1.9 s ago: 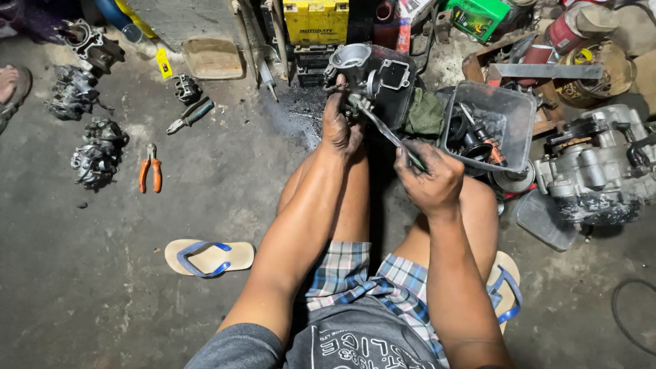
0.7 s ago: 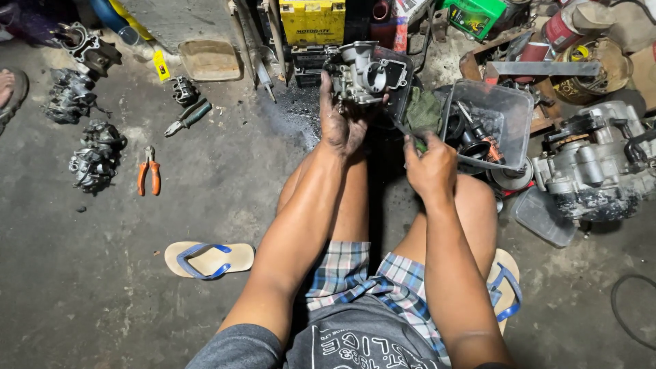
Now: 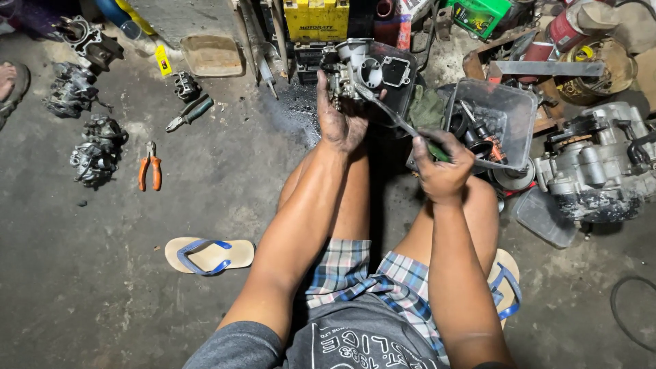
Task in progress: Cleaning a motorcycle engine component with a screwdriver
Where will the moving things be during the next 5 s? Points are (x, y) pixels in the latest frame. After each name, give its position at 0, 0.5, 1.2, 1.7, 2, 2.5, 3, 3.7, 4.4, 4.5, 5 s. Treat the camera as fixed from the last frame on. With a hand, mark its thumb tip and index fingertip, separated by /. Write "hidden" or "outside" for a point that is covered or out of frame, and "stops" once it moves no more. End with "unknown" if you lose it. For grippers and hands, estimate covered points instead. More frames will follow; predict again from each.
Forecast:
silver metal carburetor: (354, 72) (357, 75) (361, 77) (360, 74) (363, 78) (366, 86) (375, 86) (381, 86) (382, 84) (375, 85) (384, 86)
green-handled wire brush: (402, 123) (400, 120) (413, 124) (413, 122) (397, 123) (400, 124) (408, 120) (408, 118) (410, 113) (420, 113) (425, 114)
left hand: (318, 75)/(355, 64) (327, 74)/(360, 68) (330, 74)/(361, 68) (321, 70)/(357, 70) (324, 75)/(373, 68) (332, 74)/(373, 70) (338, 73)/(376, 72) (345, 64)/(379, 77) (346, 60)/(380, 72) (341, 61)/(376, 71) (359, 70)/(377, 73)
right hand: (418, 142)/(423, 133) (417, 138)/(421, 132) (436, 140)/(439, 131) (435, 135)/(437, 130) (415, 140)/(418, 131) (422, 137)/(427, 137) (426, 133)/(433, 129) (428, 126)/(434, 127) (429, 122)/(439, 121) (440, 121)/(449, 118) (445, 125)/(452, 122)

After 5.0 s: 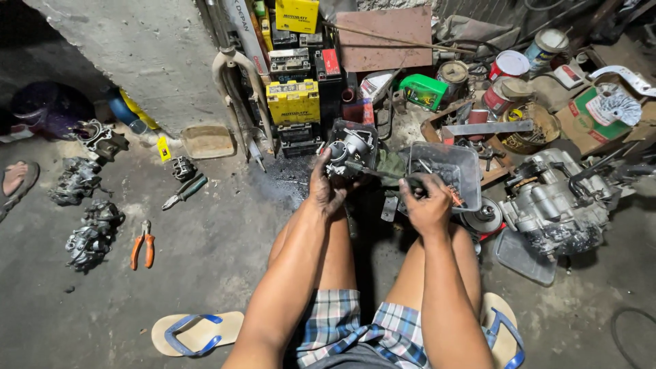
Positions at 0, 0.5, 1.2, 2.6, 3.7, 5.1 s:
silver metal carburetor: (350, 157) (338, 159) (339, 150) (333, 147) (330, 147) (338, 149)
green-handled wire brush: (385, 175) (382, 172) (376, 185) (380, 165) stops
left hand: (328, 147)/(343, 147) (313, 152)/(337, 150) (321, 151)/(329, 143) (326, 149)/(324, 150) (318, 148)/(323, 150) (309, 148)/(328, 147)
right hand: (403, 182)/(409, 180) (399, 181)/(406, 177) (387, 189)/(391, 189) (397, 173)/(401, 175) stops

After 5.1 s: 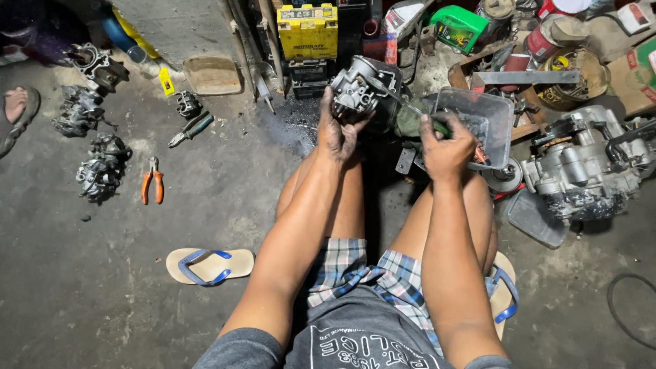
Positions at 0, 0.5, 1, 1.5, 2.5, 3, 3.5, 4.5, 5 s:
right hand: (426, 118)/(429, 121) (420, 116)/(422, 119) (425, 115)/(427, 118) (426, 118)/(429, 121) (421, 119)/(423, 120) (425, 119)/(428, 119) (418, 123)/(418, 123) (425, 120)/(426, 120) (415, 125)/(415, 126)

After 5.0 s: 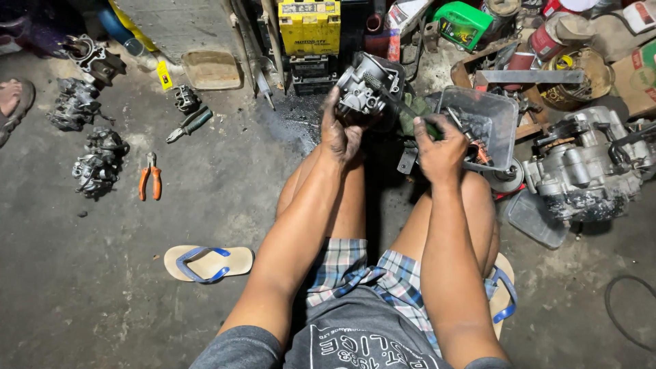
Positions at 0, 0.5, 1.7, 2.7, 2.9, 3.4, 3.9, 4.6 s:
green-handled wire brush: (403, 106) (402, 107) (406, 108) (406, 107) (401, 110) (421, 97) (410, 106) (430, 98)
left hand: (334, 83)/(355, 80) (344, 91)/(343, 79) (336, 88)/(334, 80) (336, 91)/(326, 80) (338, 91)/(339, 82) (334, 85)/(349, 80) (323, 87)/(354, 83) (324, 83)/(349, 74)
right hand: (419, 122)/(420, 123) (426, 120)/(428, 121) (424, 121)/(426, 126) (423, 121)/(423, 126) (423, 124)/(425, 127) (441, 115)/(437, 121) (429, 119)/(430, 122) (448, 114)/(449, 118)

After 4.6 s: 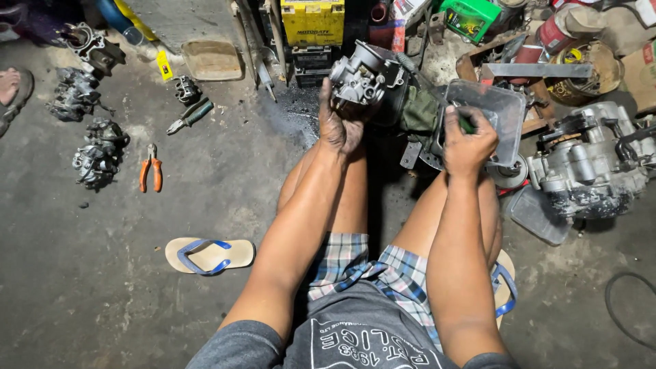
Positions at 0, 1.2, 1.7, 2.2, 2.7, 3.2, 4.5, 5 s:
silver metal carburetor: (361, 77) (350, 75) (346, 74) (352, 74) (356, 78) (351, 79) (346, 71) (346, 72)
green-handled wire brush: (434, 93) (384, 103) (390, 100) (406, 95) (415, 105) (408, 105) (408, 104) (411, 93)
left hand: (326, 77)/(352, 68) (334, 81)/(333, 74) (335, 82)/(328, 73) (333, 82)/(333, 65) (311, 79)/(347, 70) (308, 79)/(350, 71) (318, 79)/(344, 73) (313, 78)/(343, 74)
right hand: (452, 109)/(453, 114) (399, 124)/(402, 122) (405, 123)/(406, 123) (425, 117)/(428, 118) (433, 120)/(437, 118) (424, 119)/(429, 118) (426, 118)/(429, 119) (429, 113)/(428, 114)

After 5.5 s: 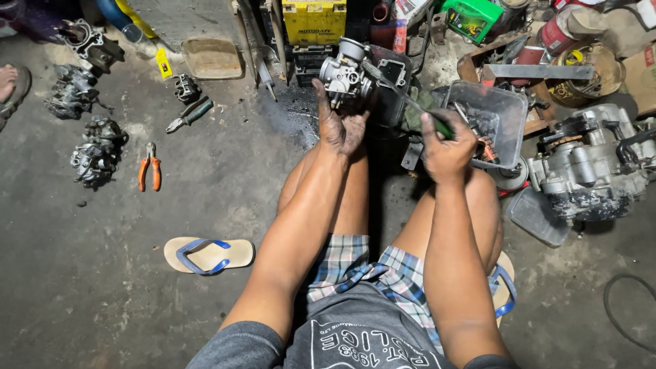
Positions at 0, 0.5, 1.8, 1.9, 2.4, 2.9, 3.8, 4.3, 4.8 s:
silver metal carburetor: (346, 72) (348, 73) (363, 82) (361, 82) (358, 81) (352, 77) (355, 71) stops
green-handled wire brush: (406, 98) (421, 99) (411, 103) (415, 105) (414, 104) (421, 101) (415, 111) (405, 114) (402, 114)
left hand: (311, 80)/(347, 74) (314, 79)/(348, 68) (325, 78)/(361, 69) (324, 82)/(361, 71) (320, 79)/(358, 68) (317, 79)/(350, 68) (336, 85)/(340, 81) (336, 90)/(338, 86) (339, 86)/(343, 80)
right hand: (425, 116)/(426, 118) (433, 113)/(434, 114) (428, 117)/(432, 119) (433, 120)/(436, 121) (430, 120)/(434, 120) (441, 116)/(444, 118) (435, 122)/(440, 120) (422, 125)/(426, 126) (419, 126)/(421, 125)

